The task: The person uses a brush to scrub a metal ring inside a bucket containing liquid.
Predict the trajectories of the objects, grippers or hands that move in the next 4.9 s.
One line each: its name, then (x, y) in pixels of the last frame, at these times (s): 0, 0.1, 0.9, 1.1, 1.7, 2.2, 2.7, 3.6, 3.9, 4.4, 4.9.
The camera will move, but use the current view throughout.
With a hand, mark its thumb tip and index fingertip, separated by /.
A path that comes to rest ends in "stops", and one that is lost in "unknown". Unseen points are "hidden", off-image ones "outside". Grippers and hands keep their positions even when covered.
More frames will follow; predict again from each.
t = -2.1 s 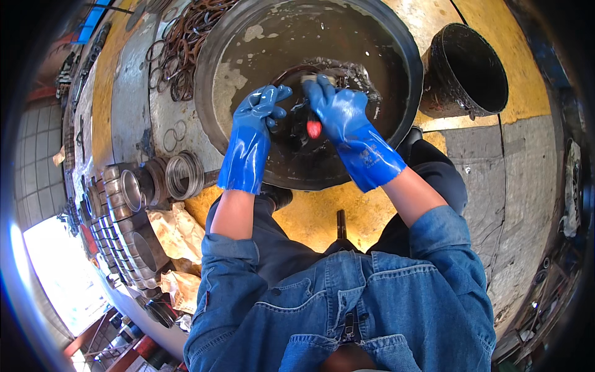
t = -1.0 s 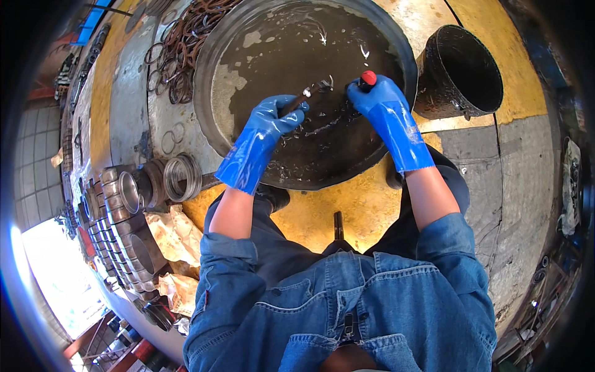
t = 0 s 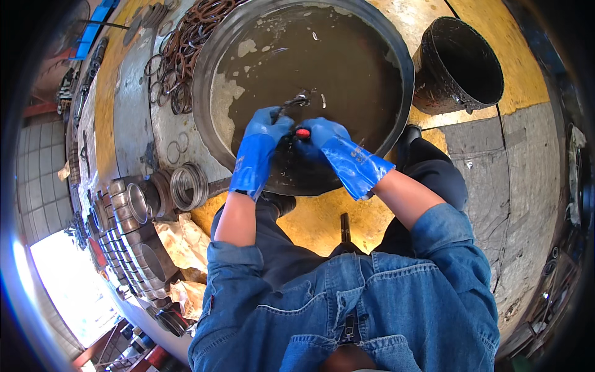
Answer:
paintbrush with red-tipped black handle: (297, 134) (298, 132) (333, 88) (292, 109) (323, 85) (320, 119) (320, 100) (327, 101) (333, 100) (341, 94) (320, 85)
dark metal ring: (289, 113) (286, 115) (293, 118) (292, 116) (272, 106) (276, 100) (290, 103) (278, 87) (287, 97) (291, 103) (285, 100)
left hand: (290, 120)/(287, 113) (288, 119)/(285, 113) (268, 110)/(270, 103) (269, 110)/(271, 102) (249, 102)/(252, 92) (257, 101)/(260, 89) (277, 102)/(278, 93) (237, 100)/(247, 83) (269, 103)/(248, 81) (277, 110)/(277, 100) (275, 107)/(276, 97)
right hand: (297, 140)/(302, 136) (302, 133)/(308, 130) (311, 80)/(311, 75) (283, 107)/(279, 93) (312, 87)/(310, 85) (313, 115)/(311, 123) (320, 98)/(314, 87) (315, 93)/(319, 106) (327, 99)/(333, 99) (333, 93)/(333, 86) (309, 86)/(307, 78)

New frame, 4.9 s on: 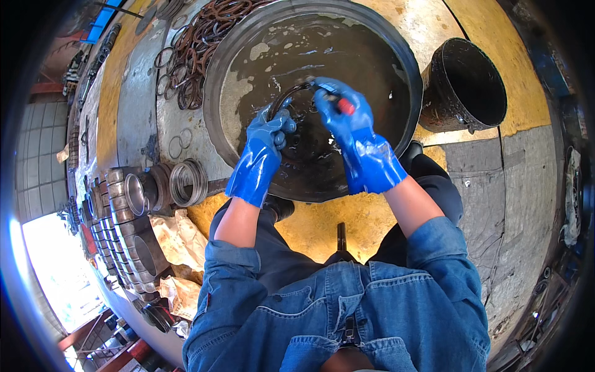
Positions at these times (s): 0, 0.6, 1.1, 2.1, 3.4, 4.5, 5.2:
paintbrush with red-tipped black handle: (332, 96) (332, 91) (328, 128) (331, 103) (338, 121) (340, 110) (327, 124)
dark metal ring: (296, 107) (286, 113) (287, 103) (298, 111) (306, 124) (286, 107) (287, 104)
left hand: (286, 113)/(286, 103) (266, 106)/(268, 97) (269, 102)/(270, 90) (290, 109)/(289, 98) (287, 115)/(281, 90) (268, 105)/(270, 95) (271, 103)/(272, 92)
right hand: (321, 96)/(320, 87) (324, 95)/(320, 85) (318, 125)/(316, 130) (320, 107)/(319, 98) (328, 117)/(332, 110) (336, 104)/(334, 110) (321, 125)/(318, 126)

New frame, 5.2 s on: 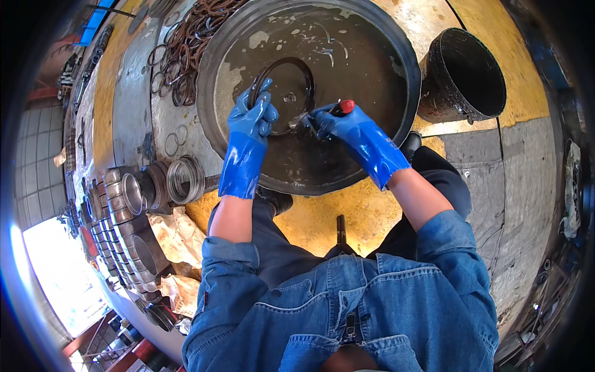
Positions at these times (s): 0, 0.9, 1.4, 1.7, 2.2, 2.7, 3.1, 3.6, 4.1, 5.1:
paintbrush with red-tipped black handle: (324, 115) (320, 106) (315, 122) (318, 117) (328, 95) (314, 123) (345, 87) (338, 93) (347, 91) (305, 123)
dark metal ring: (282, 97) (293, 103) (302, 99) (294, 100) (297, 103) (279, 97) (285, 106) (283, 95) (279, 92) (314, 101)
left hand: (265, 96)/(266, 85) (283, 102)/(283, 96) (284, 105)/(285, 94) (282, 103)/(284, 94) (267, 91)/(284, 94) (240, 89)/(265, 87) (248, 92)/(273, 93) (242, 91)/(271, 87) (283, 105)/(289, 104) (314, 126)/(326, 121)
right hand: (317, 117)/(314, 118) (320, 108)/(307, 91) (313, 111)/(306, 113) (311, 118)/(313, 113) (325, 99)/(326, 92) (309, 120)/(306, 119) (334, 88)/(332, 81) (329, 88)/(330, 92) (340, 92)/(338, 89) (302, 129)/(293, 114)

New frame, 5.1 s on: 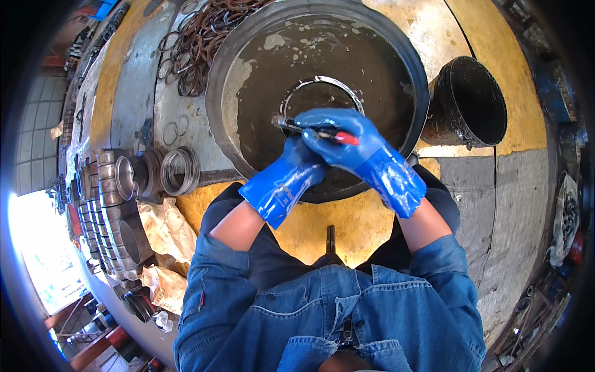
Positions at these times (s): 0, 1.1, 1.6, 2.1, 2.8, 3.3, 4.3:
paintbrush with red-tipped black handle: (314, 130) (423, 74) (421, 81) (413, 82) (401, 80) (376, 79) (361, 102)
dark metal ring: (322, 110) hidden hidden hidden hidden hidden (242, 22)
left hand: (319, 134)/(331, 131) (277, 58)/(267, 53) (284, 123)/(272, 107) (274, 151)/(275, 146) (279, 144)/(277, 140) (302, 132)/(302, 125) (297, 120)/(297, 114)
right hand: (311, 136)/(303, 119) (422, 67)/(418, 60) (424, 73)/(417, 67) (415, 76)/(408, 70) (391, 70)/(386, 69) (377, 77)/(375, 82) (349, 95)/(347, 97)

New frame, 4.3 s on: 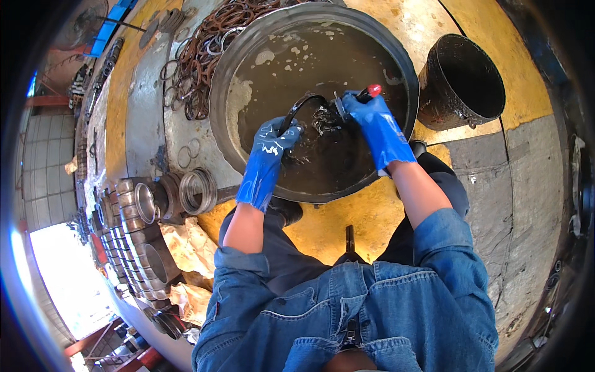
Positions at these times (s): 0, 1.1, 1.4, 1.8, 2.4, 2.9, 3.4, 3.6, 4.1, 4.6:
paintbrush with red-tipped black handle: (351, 102) (336, 96) (304, 145) (319, 179) (350, 129) (349, 87) (334, 131) (315, 137) (327, 124) (329, 120)
dark metal ring: (305, 121) (317, 127) (301, 144) (297, 136) (287, 132) (294, 133) (274, 116) (281, 118) (297, 129) (295, 129)
left hand: (293, 131)/(292, 125) (287, 117)/(300, 117) (282, 112)/(299, 110) (291, 119)/(303, 120) (286, 125)/(289, 121) (244, 123)/(256, 120) (234, 112)/(244, 109) (249, 111)/(255, 107) (275, 112)/(279, 111) (281, 115)/(283, 113)
right hand: (339, 98)/(337, 100) (323, 102)/(327, 98) (305, 141)/(291, 130) (327, 179)/(314, 171) (346, 132)/(345, 126) (355, 79)/(347, 77) (328, 123)/(323, 123) (311, 130)/(306, 132) (321, 125)/(318, 111) (320, 126)/(323, 122)

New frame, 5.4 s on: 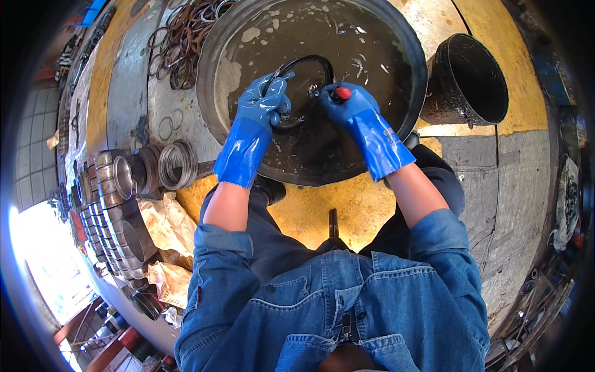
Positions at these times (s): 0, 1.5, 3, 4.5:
paintbrush with red-tipped black handle: (333, 95) (320, 119) (318, 116) (345, 73)
dark metal ring: (297, 92) (282, 88) (299, 92) (286, 92)
left hand: (281, 82)/(286, 80) (269, 81)/(274, 76) (289, 87)/(291, 81) (286, 96)/(282, 88)
right hand: (321, 98)/(323, 93) (315, 113)/(314, 116) (313, 108)/(308, 112) (339, 69)/(336, 67)

